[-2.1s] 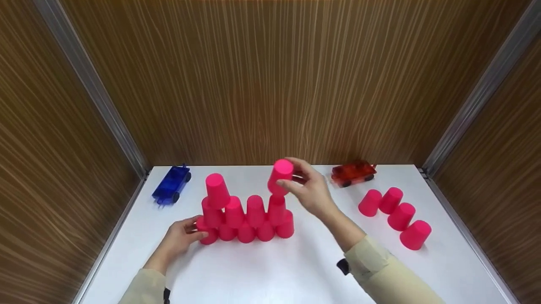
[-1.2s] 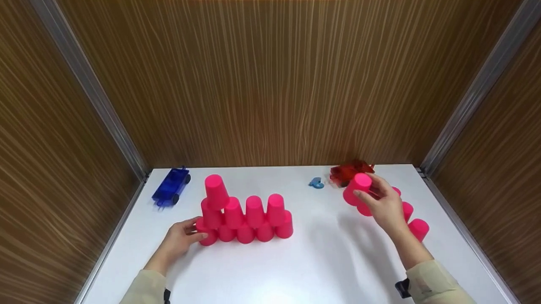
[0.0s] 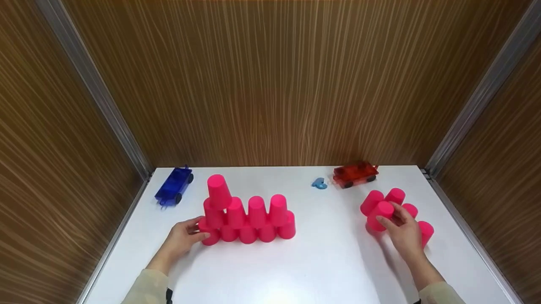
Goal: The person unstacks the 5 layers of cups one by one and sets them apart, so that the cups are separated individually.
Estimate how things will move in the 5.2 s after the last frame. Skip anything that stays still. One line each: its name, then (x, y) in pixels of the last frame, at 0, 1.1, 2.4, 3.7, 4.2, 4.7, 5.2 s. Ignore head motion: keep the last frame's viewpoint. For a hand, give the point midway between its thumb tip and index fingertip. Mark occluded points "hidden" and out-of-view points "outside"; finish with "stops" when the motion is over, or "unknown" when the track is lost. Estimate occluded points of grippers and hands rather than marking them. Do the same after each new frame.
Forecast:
right hand: (388, 205) (387, 211) (388, 208) (329, 165) (245, 170) (221, 179) (221, 180)

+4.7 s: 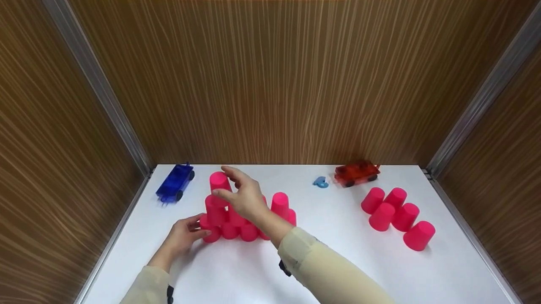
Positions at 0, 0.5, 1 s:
pink plastic cup: (220, 186) (220, 186) (249, 177)
right hand: (223, 177) (223, 177) (254, 167)

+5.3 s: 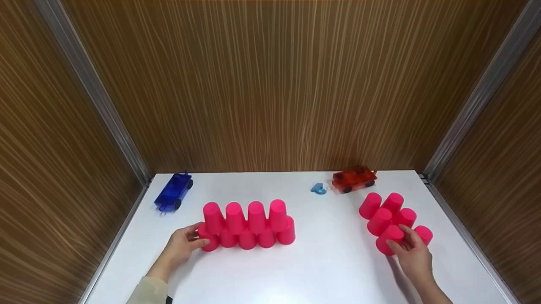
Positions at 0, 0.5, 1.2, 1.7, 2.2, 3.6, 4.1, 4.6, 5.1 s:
pink plastic cup: (278, 215) (278, 215) (278, 215) (278, 215) (278, 215) (279, 214) (307, 197) (340, 192) (345, 203)
right hand: (398, 230) (398, 229) (399, 229) (400, 212) (343, 194) (282, 204) (311, 188) (347, 184) (352, 194)

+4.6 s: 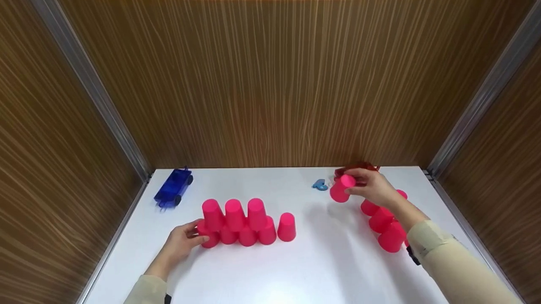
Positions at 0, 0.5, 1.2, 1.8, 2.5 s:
pink plastic cup: (342, 188) (347, 200) (349, 202) stops
right hand: (349, 181) (354, 191) (353, 193) (353, 193) (340, 180)

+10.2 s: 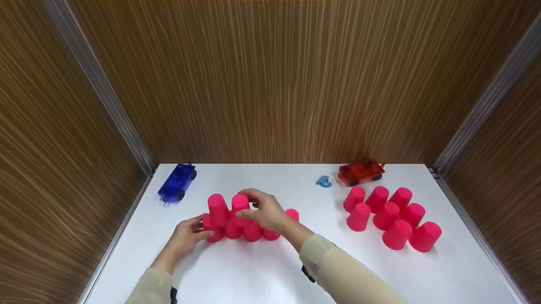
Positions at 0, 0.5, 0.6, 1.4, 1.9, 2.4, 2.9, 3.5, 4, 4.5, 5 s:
pink plastic cup: (240, 209) (278, 201) (289, 201) (351, 222) (363, 235) (367, 238) (368, 237) (367, 236) (367, 236) (367, 236) hidden
right hand: (242, 201) (282, 195) (293, 195) (357, 214) (369, 223) (372, 227) (372, 227) (372, 227) (376, 219) (349, 180) (269, 167)

